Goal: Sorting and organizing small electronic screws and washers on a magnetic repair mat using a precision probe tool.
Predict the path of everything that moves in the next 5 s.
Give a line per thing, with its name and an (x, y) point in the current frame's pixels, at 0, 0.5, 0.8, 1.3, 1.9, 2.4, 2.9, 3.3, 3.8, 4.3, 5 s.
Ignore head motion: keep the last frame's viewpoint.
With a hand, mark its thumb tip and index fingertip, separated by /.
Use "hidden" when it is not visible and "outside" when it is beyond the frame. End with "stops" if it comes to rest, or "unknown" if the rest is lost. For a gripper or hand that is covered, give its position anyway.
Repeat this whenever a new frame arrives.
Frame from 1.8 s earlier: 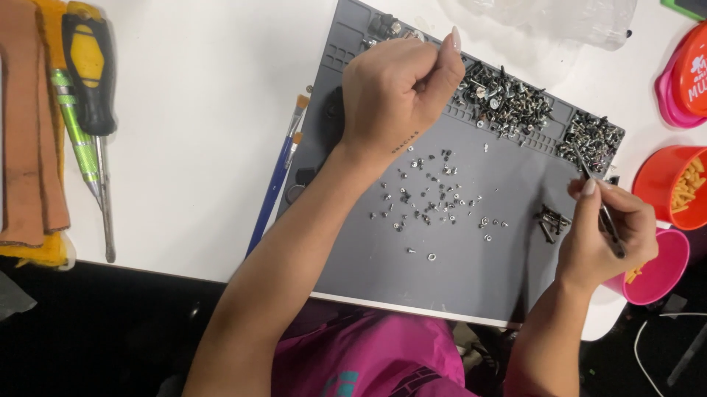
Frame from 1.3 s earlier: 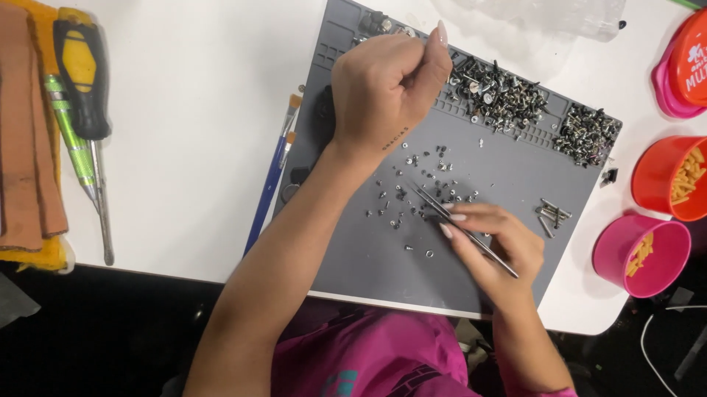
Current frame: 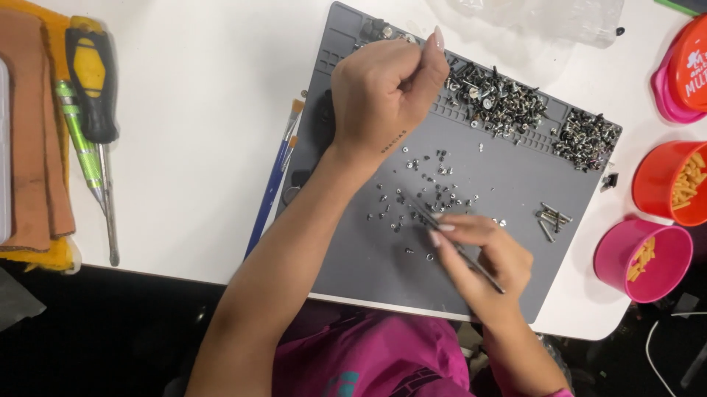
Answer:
metal tweezers: (455, 245) (490, 224) (581, 192) (444, 263) (490, 242) (516, 214) (489, 223) (540, 181) (500, 220) (504, 218) (507, 223)
right hand: (433, 237)/(444, 235) (475, 208)/(486, 214) (579, 171)/(586, 182) (428, 258)/(437, 260) (468, 220)/(479, 231) (501, 198)/(515, 204) (471, 219)/(483, 219) (521, 161)/(534, 166) (482, 215)/(497, 215) (489, 212)/(502, 215) (496, 216)/(508, 221)

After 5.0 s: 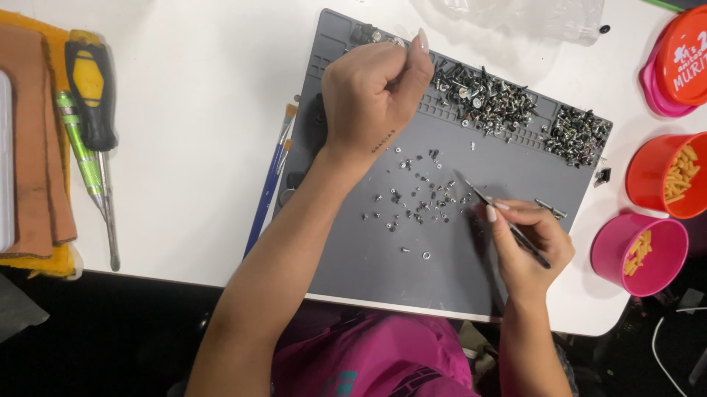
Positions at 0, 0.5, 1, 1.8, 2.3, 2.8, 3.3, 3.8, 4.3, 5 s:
metal tweezers: (503, 219) (500, 229) (496, 228) (530, 164) (507, 248) (492, 254) (483, 262) (507, 262) (465, 208) (669, 166)
left hand: (421, 44)/(387, 98) (419, 44)/(384, 96) (422, 43)/(385, 98) (422, 35)/(409, 100) (427, 46)/(415, 102) (437, 48)/(423, 104) (440, 54)/(426, 106) (430, 59)/(420, 108) (429, 58)/(420, 106) (445, 66)/(418, 119)
right hand: (492, 212)/(504, 218) (483, 225)/(497, 225) (480, 223)/(487, 226) (511, 146)/(524, 146) (487, 241)/(499, 238) (470, 250)/(480, 245) (468, 259)/(473, 256) (486, 259)/(493, 251) (448, 203)/(447, 199) (663, 149)/(657, 151)

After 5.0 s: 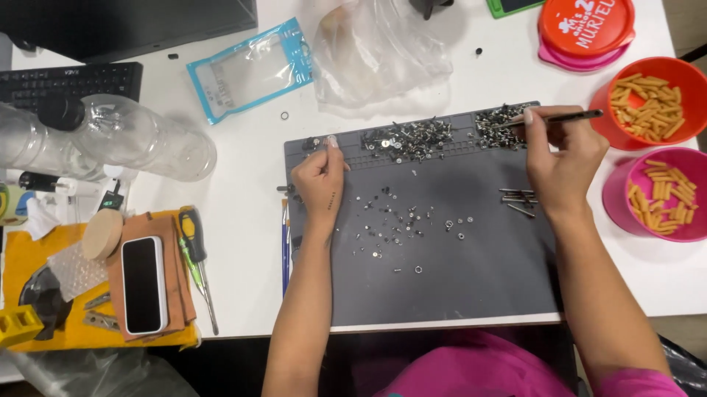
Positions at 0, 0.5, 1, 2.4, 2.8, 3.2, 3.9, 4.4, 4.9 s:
metal tweezers: (550, 119) (528, 155) (517, 191) (491, 151) (471, 119) (528, 174) (530, 203) (527, 185) (487, 141)
left hand: (334, 143)/(343, 176) (332, 143)/(342, 177) (333, 140)/(348, 173) (337, 135)/(351, 165) (336, 136)/(351, 165) (339, 139)/(350, 171) (342, 137)/(355, 171) (341, 137)/(352, 169) (338, 139)/(345, 174)
right hand: (533, 112)/(533, 114) (506, 159)/(501, 157) (504, 202)/(499, 201) (494, 141)/(486, 142) (460, 118)/(459, 115) (508, 181)/(504, 183) (516, 203)/(506, 213) (512, 191)/(507, 190) (472, 144)/(468, 145)

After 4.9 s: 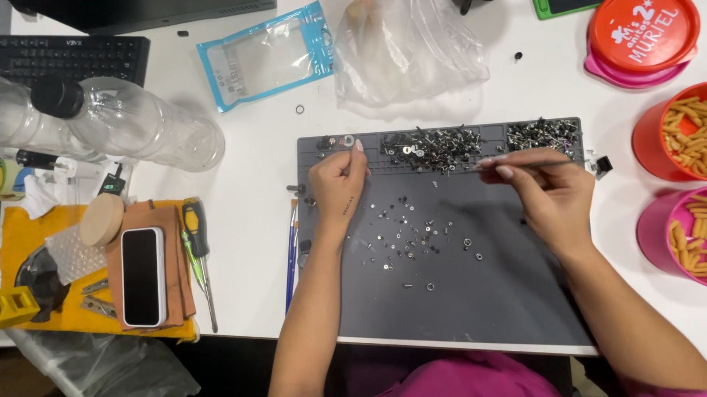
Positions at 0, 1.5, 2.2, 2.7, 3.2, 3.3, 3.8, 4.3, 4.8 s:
metal tweezers: (521, 165) (485, 210) (534, 165) (578, 151) (460, 229) (457, 229) (447, 240) (451, 238) (457, 235)
right hand: (504, 166)/(500, 167) (469, 217)/(465, 213) (517, 157)/(516, 160) (563, 135)/(561, 142) (437, 230)/(434, 230) (437, 231)/(433, 231) (427, 243)/(424, 243) (431, 242)/(426, 243) (438, 241)/(433, 243)

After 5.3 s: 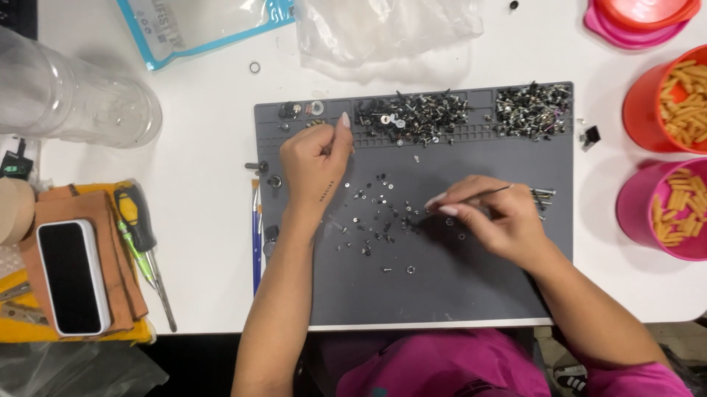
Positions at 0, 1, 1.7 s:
metal tweezers: (466, 201) (507, 167) (429, 354)
left hand: (345, 118)/(349, 155) (330, 129)/(342, 162) (405, 331)/(431, 313)
right hand: (440, 208)/(440, 209) (494, 167)/(492, 165) (440, 358)/(427, 351)

